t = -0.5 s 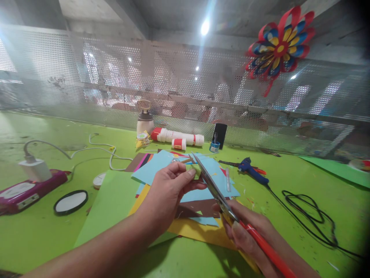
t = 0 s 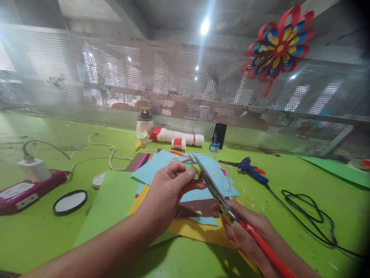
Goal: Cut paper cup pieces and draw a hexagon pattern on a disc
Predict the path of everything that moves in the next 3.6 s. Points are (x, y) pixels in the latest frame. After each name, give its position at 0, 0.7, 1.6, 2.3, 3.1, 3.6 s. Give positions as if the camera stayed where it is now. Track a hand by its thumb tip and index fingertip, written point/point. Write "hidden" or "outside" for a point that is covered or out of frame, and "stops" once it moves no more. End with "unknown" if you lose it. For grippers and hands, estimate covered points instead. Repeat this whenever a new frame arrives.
scissors with red and yellow handles: (230, 212) (229, 212) (228, 211) (228, 212) (242, 194) (239, 194)
small green paper piece: (195, 170) (195, 170) (195, 170) (194, 171) (205, 184) (222, 214)
left hand: (200, 169)/(196, 176) (199, 169)/(196, 176) (197, 170)/(191, 176) (198, 170)/(193, 177) (213, 187)/(205, 190) (230, 218)/(223, 219)
right hand: (225, 220)/(209, 211) (224, 219)/(207, 210) (226, 219)/(209, 211) (225, 219)/(208, 210) (232, 202)/(227, 197) (229, 210)/(223, 194)

